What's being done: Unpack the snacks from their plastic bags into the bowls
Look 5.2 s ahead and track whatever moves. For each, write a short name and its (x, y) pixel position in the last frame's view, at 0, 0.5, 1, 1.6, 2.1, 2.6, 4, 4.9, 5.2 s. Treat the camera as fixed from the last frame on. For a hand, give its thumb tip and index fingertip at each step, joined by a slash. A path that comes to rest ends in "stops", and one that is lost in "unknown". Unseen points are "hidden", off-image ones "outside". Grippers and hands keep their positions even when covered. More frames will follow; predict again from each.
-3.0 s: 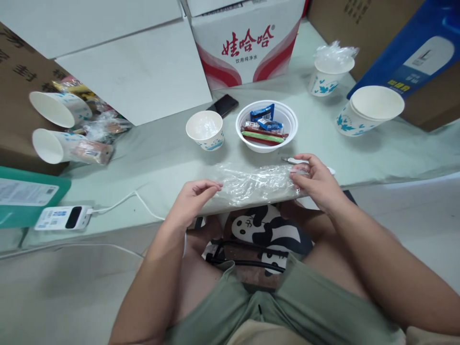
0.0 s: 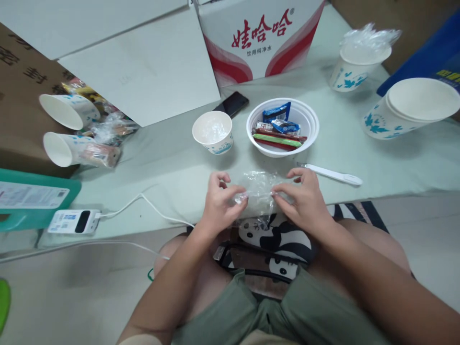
clear plastic bag: (257, 195) (253, 200) (260, 195) (259, 193) (183, 150) hidden hidden hidden hidden
clear plastic bag: (99, 154) (99, 154) (99, 154) (99, 154) (99, 154) (99, 154) (112, 133) (274, 181) (254, 178)
pinkish snack packet: (102, 155) (102, 155) (102, 155) (102, 155) (102, 155) (102, 155) (114, 134) (270, 180) (253, 182)
white utility knife: (331, 173) (331, 173) (331, 173) (331, 173) (331, 173) (331, 173) (331, 173) (316, 160) (316, 162)
left hand: (246, 196)/(245, 195) (250, 187)/(236, 189) (253, 192)/(249, 186) (254, 191)/(251, 182) (184, 153)/(179, 146) (224, 143)/(226, 144) (121, 143)/(107, 141) (263, 180)/(254, 165) (241, 163)/(269, 167)
right hand: (276, 195)/(272, 194) (266, 189)/(266, 179) (268, 194)/(267, 186) (267, 194)/(270, 186) (270, 191)/(265, 189) (270, 192)/(267, 194) (273, 178)/(270, 186) (316, 170)/(312, 177) (292, 176)/(302, 179)

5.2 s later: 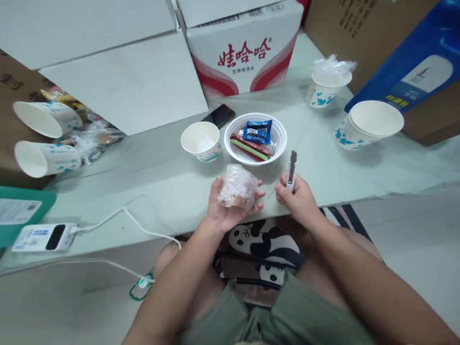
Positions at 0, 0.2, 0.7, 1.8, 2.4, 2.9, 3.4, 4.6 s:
clear plastic bag: (238, 187) (246, 188) (248, 184) (254, 188) (254, 185) (249, 184) (245, 187) (243, 186)
pinkish snack packet: (236, 191) (246, 191) (248, 184) (249, 189) (252, 187) (247, 186) stops
white utility knife: (292, 172) (274, 178) (267, 193) (275, 184) (273, 187) (311, 171) (321, 178) (321, 178)
left hand: (224, 173)/(252, 176) (239, 178)/(255, 176) (254, 192)/(242, 172) (252, 189)/(251, 179) (252, 185)/(250, 174) (243, 181)/(244, 173) (229, 175)/(227, 179) (218, 184)/(218, 187)
right hand: (273, 184)/(282, 186) (257, 190)/(270, 191) (272, 186)/(270, 194) (279, 183)/(274, 189) (274, 191)/(265, 185) (315, 175)/(313, 169) (263, 195)/(254, 177) (266, 193)/(265, 195)

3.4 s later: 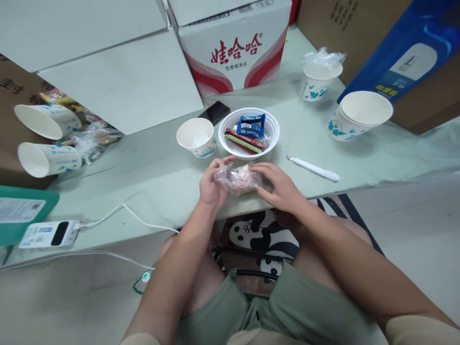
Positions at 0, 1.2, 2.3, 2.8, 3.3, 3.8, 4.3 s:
clear plastic bag: (238, 178) (237, 178) (249, 186) (233, 197) (228, 191) (236, 184) (244, 191)
pinkish snack packet: (241, 178) (239, 178) (243, 183) (243, 189) (248, 187) (257, 192) (260, 125)
left hand: (223, 168)/(221, 172) (213, 177)/(213, 181) (231, 197)/(228, 179) (221, 170)/(220, 177) (216, 165)/(215, 171) (212, 161)/(213, 166) (218, 165)/(219, 169)
right hand: (257, 187)/(248, 169) (259, 185)/(258, 187) (268, 194)/(263, 191) (240, 194)/(245, 169) (243, 200)/(247, 169) (250, 202)/(249, 184) (252, 136)/(266, 109)

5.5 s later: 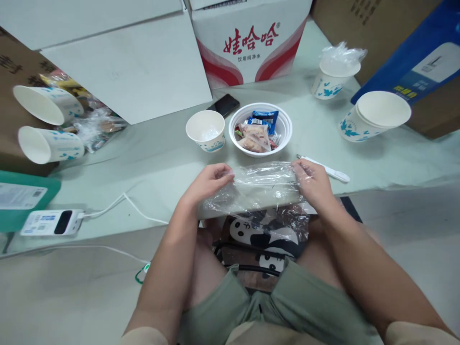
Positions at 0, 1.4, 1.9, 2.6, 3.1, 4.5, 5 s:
clear plastic bag: (260, 192) (265, 189) (263, 186) (252, 198) (262, 193) (269, 169) (270, 196)
left hand: (237, 176)/(233, 180) (236, 178)/(232, 170) (208, 152)/(210, 159) (228, 183)/(239, 159) (258, 180)/(254, 172) (251, 173)/(247, 165) (264, 190)/(259, 180)
right hand: (291, 165)/(289, 172) (295, 166)/(304, 169) (322, 165)/(314, 168) (292, 184)/(291, 156) (272, 172)/(277, 172) (280, 172)/(289, 159) (275, 181)/(281, 156)

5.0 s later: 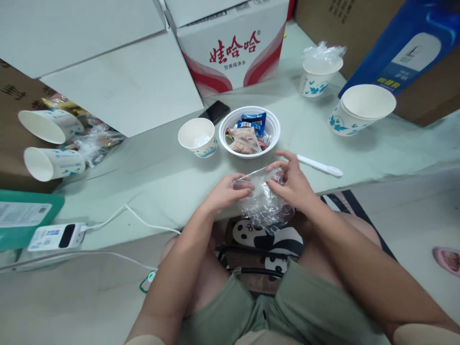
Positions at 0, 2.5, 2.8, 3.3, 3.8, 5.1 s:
white utility knife: (318, 166) (318, 166) (318, 166) (318, 166) hidden (307, 162)
right hand: (267, 181)/(270, 156) (253, 179)/(254, 183) (248, 181)/(251, 185) (170, 205)/(186, 206) (112, 158)/(114, 157) (311, 165)/(311, 163)

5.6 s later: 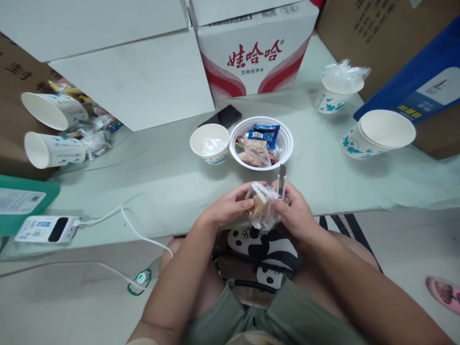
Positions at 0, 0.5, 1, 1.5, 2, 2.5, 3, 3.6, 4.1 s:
white utility knife: (282, 184) (278, 197) (271, 192) (250, 189) (294, 188) (303, 203) stops
clear plastic bag: (263, 206) (243, 185) (240, 184) (240, 185) (235, 186) (233, 193) (245, 183) (239, 184) (233, 210)
left hand: (257, 200)/(264, 185) (254, 201)/(252, 179) (234, 182)/(224, 167) (231, 178)/(234, 175) (231, 183)/(227, 183) (211, 180)/(209, 181) (209, 180)/(205, 170) (193, 171)/(188, 172) (200, 175)/(197, 176)
right hand: (265, 197)/(273, 193) (269, 193)/(265, 194) (272, 195)/(269, 185) (259, 193)/(250, 186) (289, 188)/(285, 183) (261, 195)/(257, 197) (294, 184)/(287, 177) (289, 187)/(287, 189) unknown

